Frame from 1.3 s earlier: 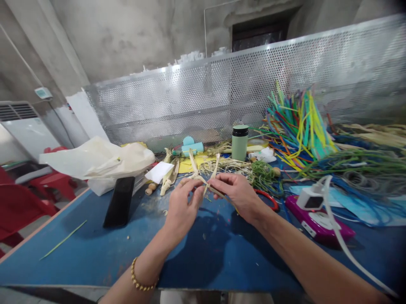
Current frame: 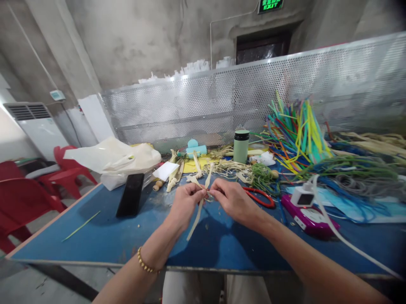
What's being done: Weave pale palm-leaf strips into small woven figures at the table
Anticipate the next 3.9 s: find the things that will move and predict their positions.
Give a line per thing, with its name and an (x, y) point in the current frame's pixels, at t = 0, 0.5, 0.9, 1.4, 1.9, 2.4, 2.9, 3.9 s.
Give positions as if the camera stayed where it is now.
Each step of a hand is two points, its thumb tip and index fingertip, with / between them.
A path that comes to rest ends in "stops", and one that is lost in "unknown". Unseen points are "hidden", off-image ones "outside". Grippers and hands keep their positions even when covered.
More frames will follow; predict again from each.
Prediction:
pale palm-leaf strip weaving: (205, 193) (209, 215) (214, 217) (210, 221) (210, 219) (213, 219) (218, 221) (220, 222)
left hand: (210, 192)/(208, 197) (217, 211)/(213, 213) (219, 216)/(218, 218) (213, 216)/(213, 221) (213, 214)/(212, 222) (215, 215)/(218, 220) (222, 220)/(220, 231) (225, 217)/(221, 231)
right hand: (212, 191)/(215, 197) (218, 212)/(219, 219) (221, 215)/(219, 219) (217, 217)/(219, 225) (217, 216)/(221, 225) (219, 215)/(222, 223) (221, 211)/(226, 221) (224, 210)/(229, 222)

